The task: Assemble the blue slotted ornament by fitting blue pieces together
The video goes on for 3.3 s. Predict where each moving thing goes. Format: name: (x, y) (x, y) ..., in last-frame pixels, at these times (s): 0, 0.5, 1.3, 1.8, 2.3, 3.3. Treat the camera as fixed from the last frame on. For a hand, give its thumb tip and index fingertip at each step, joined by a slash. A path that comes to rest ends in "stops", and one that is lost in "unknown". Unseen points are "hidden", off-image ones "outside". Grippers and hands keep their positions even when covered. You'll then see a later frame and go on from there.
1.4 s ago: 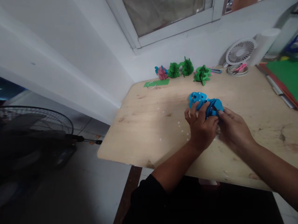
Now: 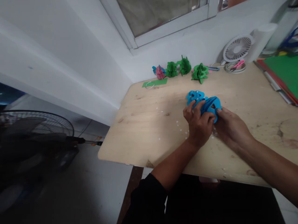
left hand: (215, 116)/(213, 117) (217, 119)/(214, 120) (217, 121)/(214, 118) (216, 119)/(210, 118) (209, 117)/(208, 117) (203, 115)/(205, 117)
right hand: (213, 109)/(210, 106) (218, 106)/(216, 105) (218, 105)/(216, 105) (215, 106)/(212, 105) (212, 109)/(212, 105) (211, 112)/(210, 104)

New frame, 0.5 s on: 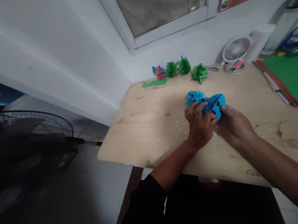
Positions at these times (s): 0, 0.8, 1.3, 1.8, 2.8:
left hand: (217, 119)/(214, 120) (216, 121)/(214, 118) (215, 119)/(209, 118) (209, 117)/(207, 117) (203, 115)/(205, 117)
right hand: (217, 106)/(215, 105) (217, 105)/(215, 105) (214, 106)/(211, 105) (211, 109)/(211, 105) (210, 112)/(210, 105)

